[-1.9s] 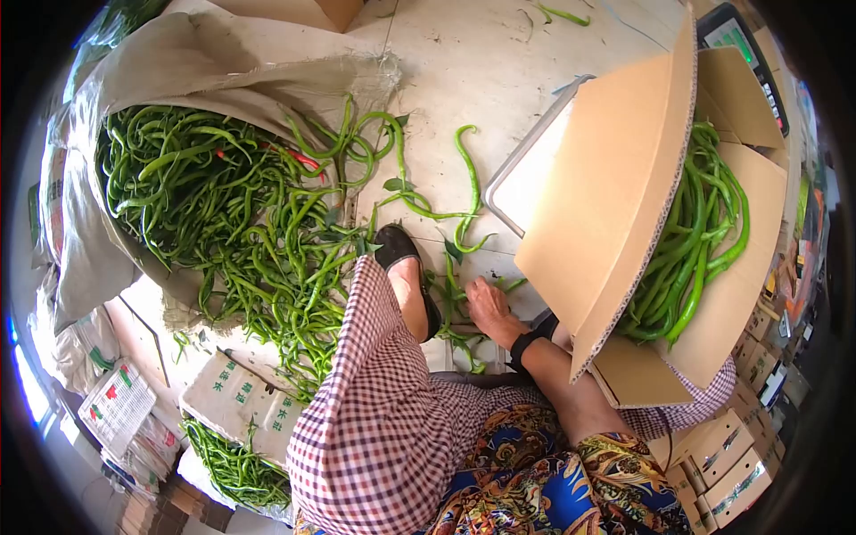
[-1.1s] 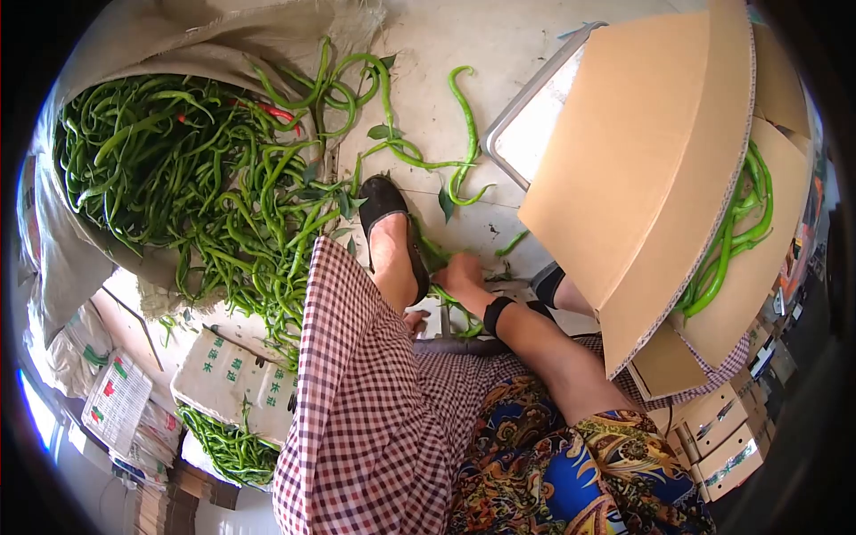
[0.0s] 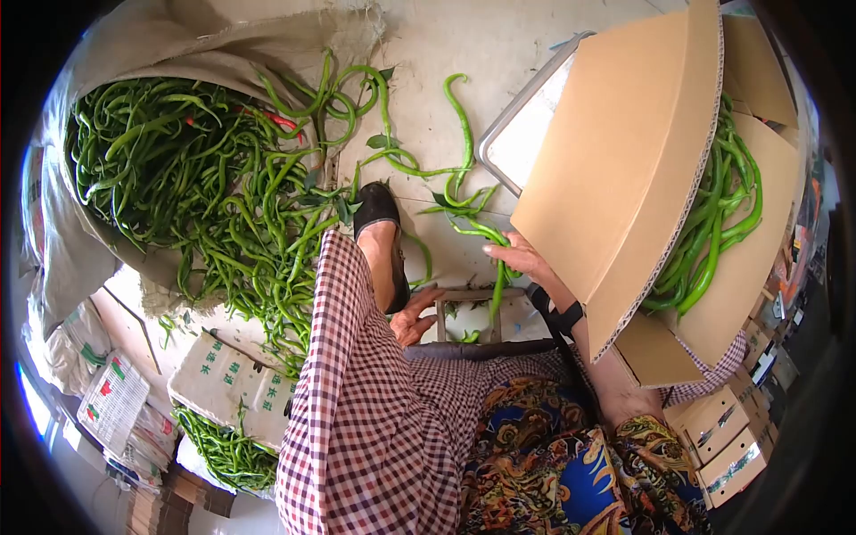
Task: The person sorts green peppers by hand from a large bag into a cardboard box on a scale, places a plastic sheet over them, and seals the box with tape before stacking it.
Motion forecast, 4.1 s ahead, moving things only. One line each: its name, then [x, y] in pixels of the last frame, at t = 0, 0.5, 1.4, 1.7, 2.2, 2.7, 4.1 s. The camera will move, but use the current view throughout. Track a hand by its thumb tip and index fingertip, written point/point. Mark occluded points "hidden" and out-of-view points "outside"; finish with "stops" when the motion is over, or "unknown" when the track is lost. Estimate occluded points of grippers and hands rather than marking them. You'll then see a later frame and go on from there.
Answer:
bunch of curly green peppers: [498, 257] [487, 257] [474, 286] [539, 424] [507, 472] [524, 457] [504, 531]
left hand: [435, 320]/[439, 294] [448, 289]/[449, 271] [278, 349]/[274, 326] outside [487, 485]/[523, 443] [490, 496]/[486, 475] [522, 515]/[512, 489]
right hand: [480, 252]/[489, 247] [476, 251]/[470, 249] [476, 306]/[464, 270] [537, 454]/[507, 438] [522, 493]/[493, 468] [580, 446]/[540, 427] outside

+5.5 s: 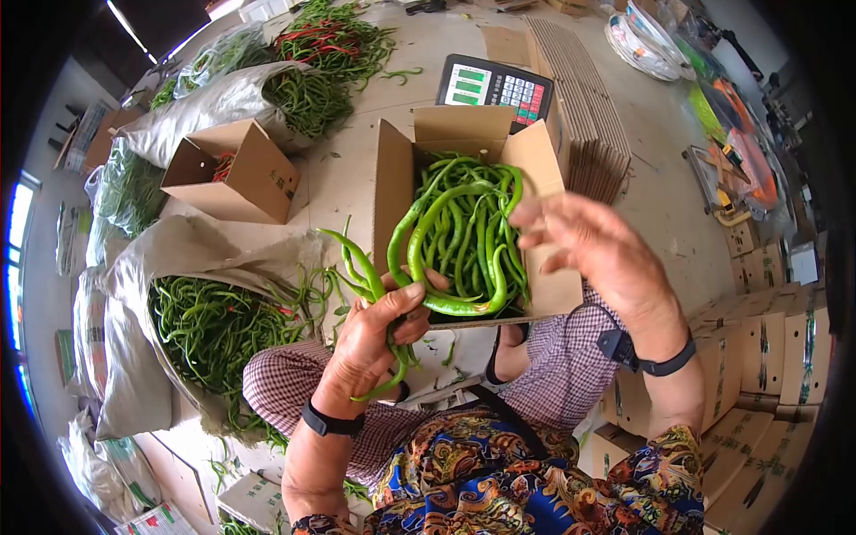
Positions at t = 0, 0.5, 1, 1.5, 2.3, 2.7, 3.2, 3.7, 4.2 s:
bunch of curly green peppers: [381, 294] [358, 289] [211, 429] outside hidden hidden hidden hidden hidden
long curved green pepper: [435, 214] [480, 244] [439, 281] hidden hidden hidden hidden hidden hidden
bunch of long green peppers: hidden hidden hidden hidden hidden hidden [266, 388] [245, 379] [272, 334]
left hand: [417, 285]/[438, 283] [389, 286]/[401, 289] [205, 415]/[208, 407] outside [274, 424]/[270, 424] [264, 410]/[261, 414] [272, 388]/[264, 391] [256, 375]/[253, 373] [282, 348]/[271, 343]
right hand: [553, 217]/[521, 209] [500, 270]/[488, 267] [467, 303]/[463, 295] [377, 463]/[369, 452] [384, 388]/[383, 381] [365, 367]/[364, 360] [338, 355]/[337, 354] [345, 347]/[346, 351] [336, 342]/[339, 346]

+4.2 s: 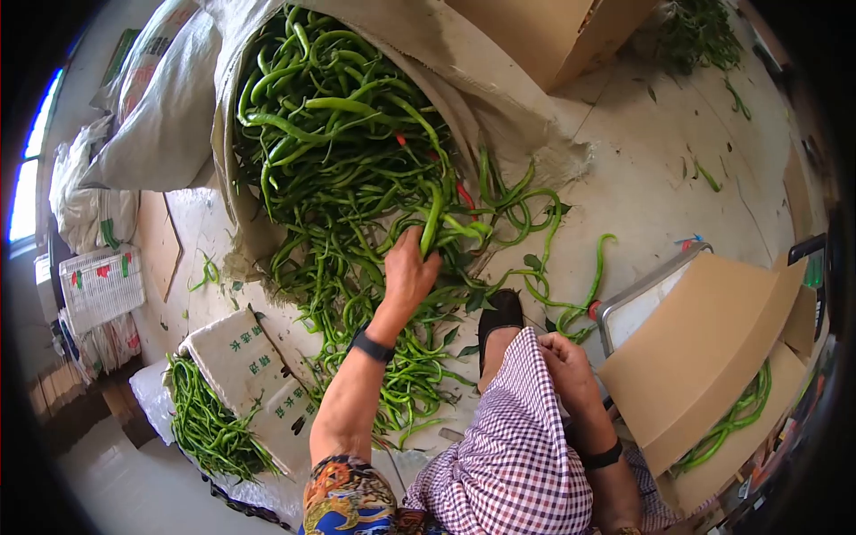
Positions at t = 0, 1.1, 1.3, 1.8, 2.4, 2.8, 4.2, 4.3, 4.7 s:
bunch of long green peppers: [435, 225] [721, 454] [705, 522] outside outside outside outside outside [728, 531]
slender hooked green pepper: hidden hidden hidden outside [736, 507] [759, 478] [740, 485] [746, 479] [794, 393]
left hand: [434, 256]/[423, 234] outside/[687, 524] outside outside [722, 527]/[737, 491] [749, 502]/[754, 465] [736, 494]/[740, 478] [743, 490]/[746, 472] [785, 410]/[782, 395]
right hand: [538, 348]/[530, 347] [717, 472]/[733, 400] [707, 534]/[735, 475] outside outside outside/[722, 511] outside/[728, 524] [728, 531]/[730, 517] [742, 522]/[747, 507]

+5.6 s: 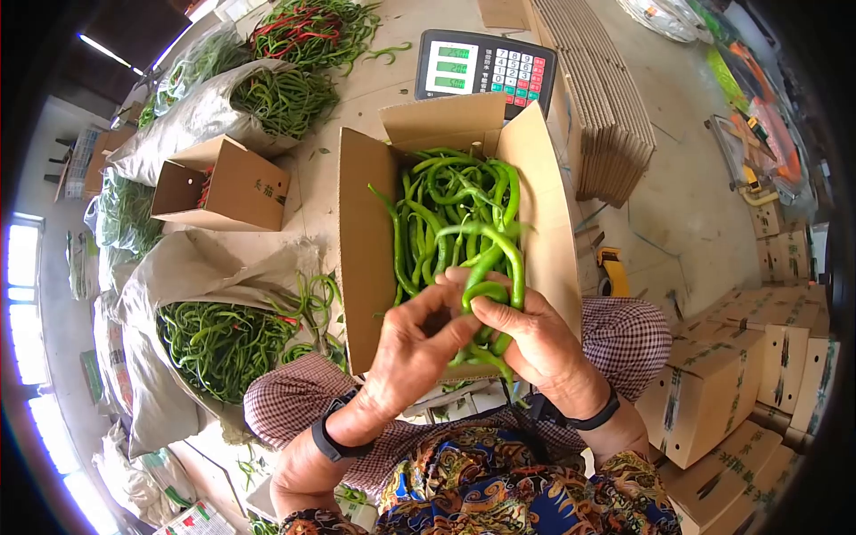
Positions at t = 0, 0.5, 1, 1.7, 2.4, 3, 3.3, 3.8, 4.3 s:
bunch of long green peppers: [490, 288] [516, 286] [513, 274] [534, 256] [505, 222] hidden hidden hidden hidden
thick green pepper: hidden hidden hidden [389, 229] [385, 210] [453, 271] [506, 354] hidden hidden
left hand: [476, 320]/[470, 316] [433, 285]/[428, 281] [492, 327]/[480, 304] [382, 229]/[407, 221] [390, 235]/[403, 230] [433, 324]/[452, 314] [458, 372]/[476, 353] [452, 431]/[463, 416] [427, 305]/[443, 280]
right hand: [480, 300]/[456, 276] [526, 260]/[500, 249] [521, 248]/[489, 233] [518, 215]/[497, 194] [473, 243]/[461, 206] [509, 214]/[506, 181] [513, 213]/[510, 183] [511, 218]/[501, 190] [550, 186]/[544, 155]

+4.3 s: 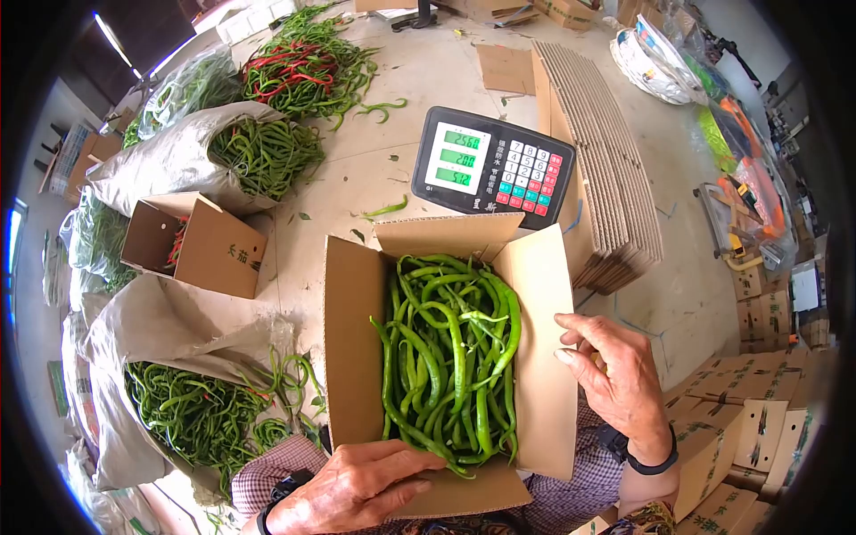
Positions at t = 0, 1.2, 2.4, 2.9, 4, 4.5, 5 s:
thin bent green pepper: hidden hidden [429, 390] [422, 405] [338, 534] hidden hidden
left hand: [433, 488]/[449, 463] [421, 373]/[425, 358] [416, 371]/[426, 337] [416, 373]/[421, 355] outside outside [241, 469]/[235, 462]
right hand: [566, 355]/[566, 319] [519, 389]/[513, 359] [480, 454]/[449, 427] [461, 357]/[464, 342] [450, 298]/[452, 282] [388, 467]/[389, 421] [317, 512]/[319, 508]

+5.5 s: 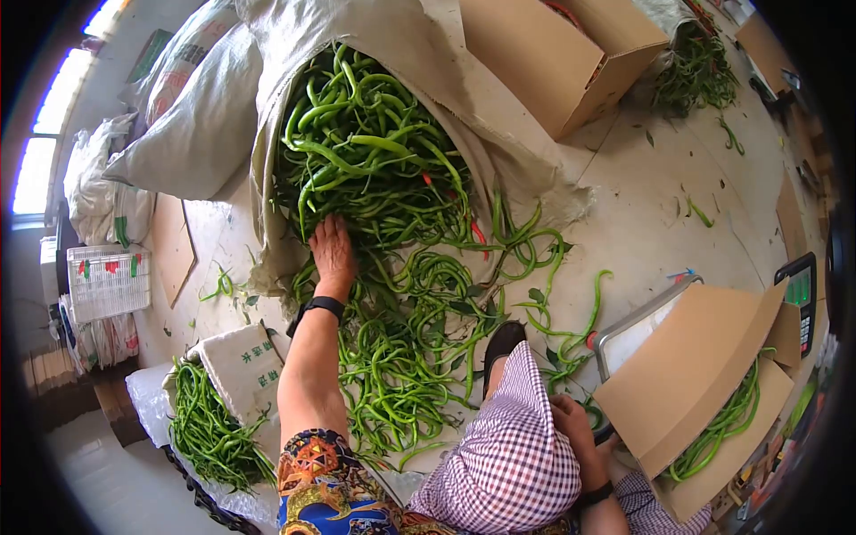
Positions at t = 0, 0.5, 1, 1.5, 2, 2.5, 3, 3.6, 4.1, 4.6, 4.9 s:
handful of thick green peppers: hidden hidden hidden [392, 296] [407, 338] [389, 404] [669, 531] [689, 529] [705, 532] [701, 523] outside
curved pointed green pepper: hidden hidden hidden hidden hidden hidden [664, 528] [645, 523] [618, 529] [660, 534] outside
left hand: [341, 240]/[341, 216] [343, 226]/[342, 212] [360, 238]/[355, 215] [388, 324]/[376, 292] [412, 363]/[414, 351] [409, 446]/[403, 381] outside/[672, 506] [647, 531]/[668, 495] [637, 522]/[654, 495] outside/[661, 531] outside
right hand: [546, 403]/[543, 400] [537, 379]/[531, 378] [523, 384]/[518, 381] [525, 379]/[519, 379] [531, 371]/[525, 372] [596, 402]/[584, 388] outside/[645, 519] [698, 530]/[696, 510] [722, 531]/[723, 507] [702, 533]/[699, 512] outside

